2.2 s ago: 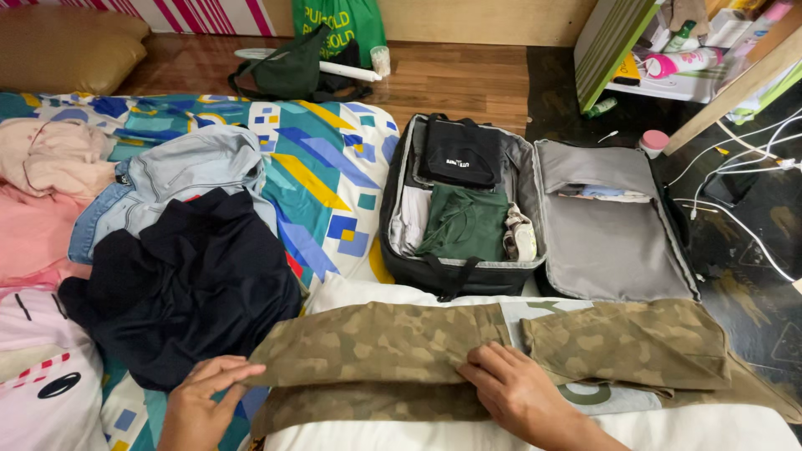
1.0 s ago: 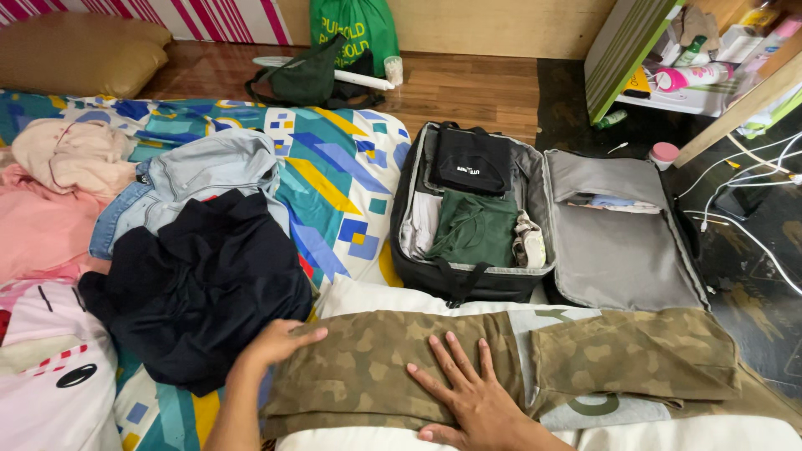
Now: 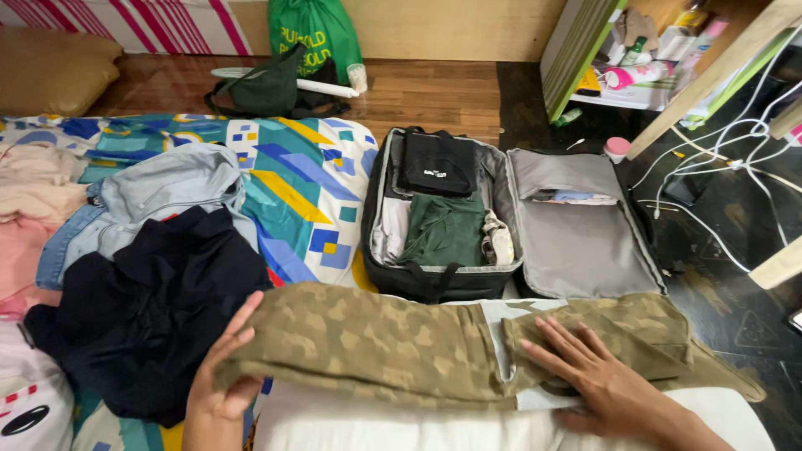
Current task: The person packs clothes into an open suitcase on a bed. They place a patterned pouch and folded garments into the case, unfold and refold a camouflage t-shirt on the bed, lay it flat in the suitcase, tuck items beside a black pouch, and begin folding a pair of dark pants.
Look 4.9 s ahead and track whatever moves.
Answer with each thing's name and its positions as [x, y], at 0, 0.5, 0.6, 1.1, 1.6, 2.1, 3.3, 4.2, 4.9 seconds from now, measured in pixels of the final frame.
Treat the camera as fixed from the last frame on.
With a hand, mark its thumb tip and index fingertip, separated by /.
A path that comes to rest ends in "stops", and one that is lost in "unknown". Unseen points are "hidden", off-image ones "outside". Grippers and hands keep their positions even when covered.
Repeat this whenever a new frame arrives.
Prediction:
camouflage t-shirt: [476, 351] [452, 315] [443, 283] [398, 216] [382, 222] [407, 217] [481, 247] [509, 207] [428, 244]
left hand: [250, 338]/[263, 299] [260, 261]/[273, 238] [262, 232]/[274, 211] [247, 185]/[249, 162] [253, 176]/[256, 139] [336, 137]/[337, 93] [439, 235]/[418, 209] [492, 175]/[494, 173] [351, 242]/[354, 248]
right hand: [561, 421]/[521, 337] [619, 328]/[584, 304] [625, 297]/[592, 269] [533, 241]/[506, 207] [412, 235]/[407, 213] [413, 268]/[402, 245] [550, 243]/[563, 219] [502, 261]/[512, 215] [472, 273]/[472, 242]

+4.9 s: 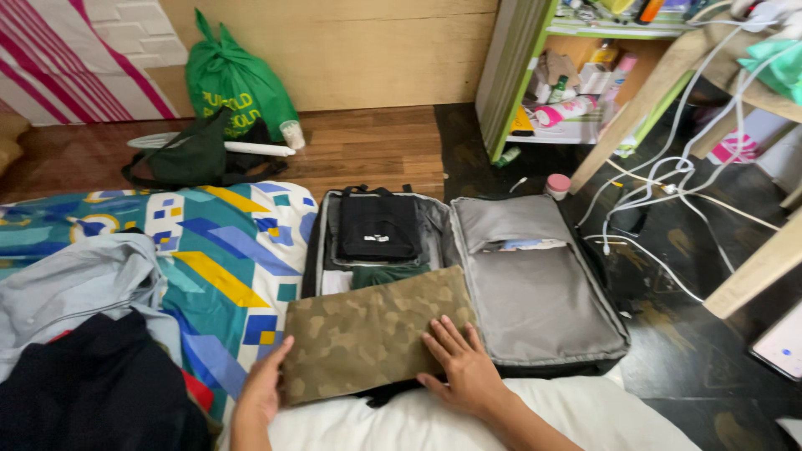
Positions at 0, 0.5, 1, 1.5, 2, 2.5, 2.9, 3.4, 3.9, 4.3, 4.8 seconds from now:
camouflage t-shirt: [378, 336] [376, 333] [376, 332] [392, 322] [430, 316] [427, 309] [430, 313] [451, 292] [466, 295] [465, 325] [517, 289]
left hand: [288, 344]/[295, 346] [307, 352]/[304, 344] [312, 351]/[298, 312] [345, 332]/[323, 288] [488, 338]/[473, 290] [453, 325]/[453, 293] [420, 327]/[380, 308] [446, 304]/[416, 286] [428, 295]/[428, 287] [431, 297]/[427, 295] [375, 301]/[350, 279]
right hand: [430, 373]/[426, 334] [383, 313]/[384, 284] [394, 314]/[379, 288] [393, 359]/[385, 328] [496, 302]/[471, 308] [443, 325]/[446, 294] [417, 387]/[430, 314] [467, 337]/[472, 295] [568, 299]/[499, 278] [504, 319]/[480, 313] [547, 304]/[532, 289]

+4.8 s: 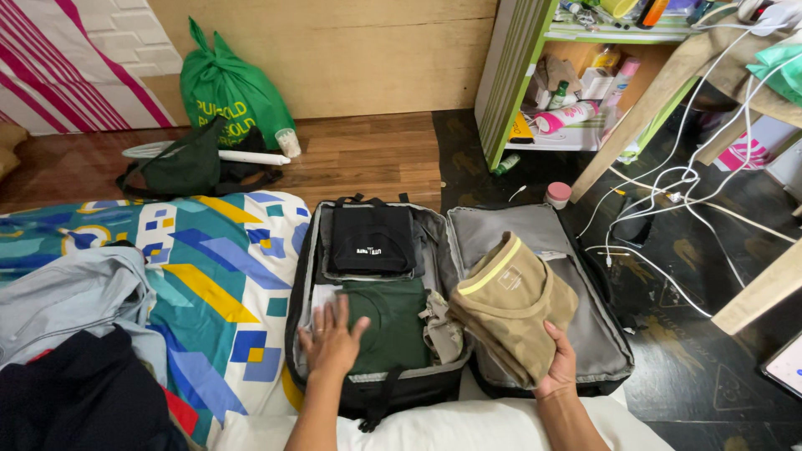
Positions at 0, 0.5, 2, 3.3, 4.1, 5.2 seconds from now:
camouflage t-shirt: [514, 308] [442, 353] [396, 349] [459, 291] [463, 274] outside
left hand: [365, 320]/[340, 296] [383, 321]/[416, 329] [353, 345]/[369, 325] [392, 291]/[382, 276] [395, 294]/[395, 293] [517, 412]/[503, 363]
right hand: [545, 325]/[529, 308] [483, 338]/[451, 342] [488, 333]/[433, 333] [487, 305]/[480, 294] [496, 287]/[491, 271] outside

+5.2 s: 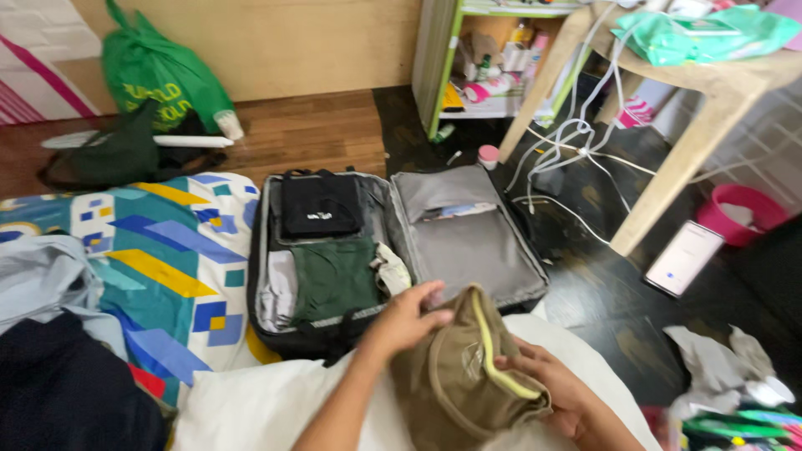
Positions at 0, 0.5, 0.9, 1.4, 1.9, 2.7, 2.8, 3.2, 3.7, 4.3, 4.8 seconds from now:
camouflage t-shirt: [466, 370] [462, 373] [434, 347] [407, 377] [358, 294] [356, 301] [354, 298] [359, 368] [372, 376] [380, 406] [367, 401]
left hand: [451, 315]/[441, 284] [510, 427]/[491, 349] [418, 347]/[420, 322] [367, 338]/[348, 307] [321, 268]/[298, 245] [326, 294]/[309, 293] [330, 324]/[304, 320] [345, 450]/outside outside/[362, 431] [342, 415]/[342, 433] [336, 401]/[340, 422]
right hand: [499, 359]/[484, 342] [544, 340]/[491, 352] [497, 336]/[502, 296] [440, 347]/[452, 289] [382, 264]/[387, 244] [390, 293]/[388, 267] [396, 324]/[382, 289] outside/[387, 430] [463, 433]/[412, 411] [425, 401]/[433, 348] outside/[380, 405]

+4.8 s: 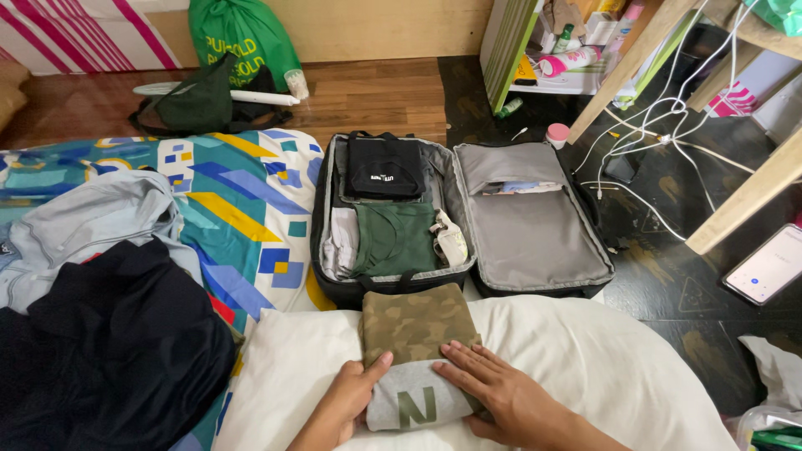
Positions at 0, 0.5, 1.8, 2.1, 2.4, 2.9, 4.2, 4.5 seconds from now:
camouflage t-shirt: [421, 357] [422, 346] [438, 346] [427, 338] [422, 285] [433, 311] [442, 156] [437, 138]
left hand: [389, 354]/[389, 376] [402, 413]/[400, 354] [429, 363]/[421, 311] [431, 342]/[442, 305] [407, 308]/[390, 263] [433, 295]/[434, 290] [443, 137]/[433, 138] [441, 126]/[422, 115]
right hand: [474, 423]/[438, 360] [472, 400]/[449, 344] [462, 335]/[465, 312] [470, 329]/[465, 317] [516, 298]/[513, 278] [441, 305]/[453, 259] [464, 149]/[455, 139] [444, 154]/[449, 133]

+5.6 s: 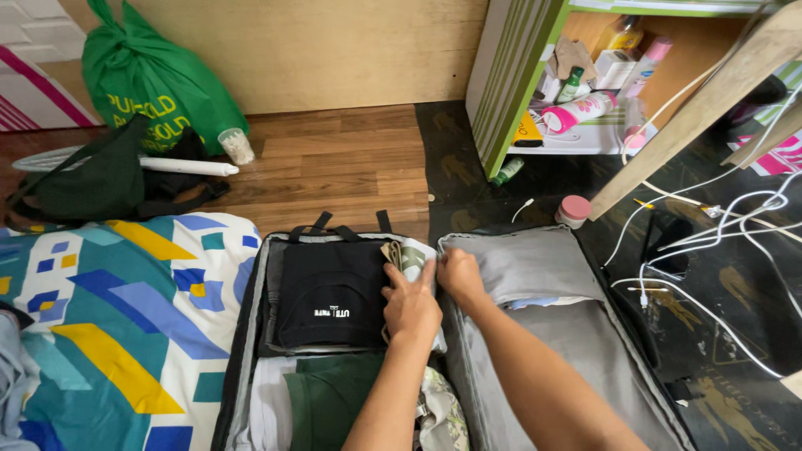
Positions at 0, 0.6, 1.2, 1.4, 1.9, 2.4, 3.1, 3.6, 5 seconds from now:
camouflage t-shirt: [411, 276] [412, 268] [410, 279] [410, 280] [429, 315] stops
left hand: [424, 301]/[430, 259] [431, 295]/[427, 251] [438, 321]/[428, 282] [433, 316]/[427, 277] [461, 426]/[449, 384] outside/[455, 404] outside outside outside
right hand: [441, 258]/[444, 259] [444, 254]/[449, 255] [459, 339]/[459, 299] [465, 340]/[460, 303] [462, 374]/[466, 320] [462, 409]/[449, 362] outside outside outside

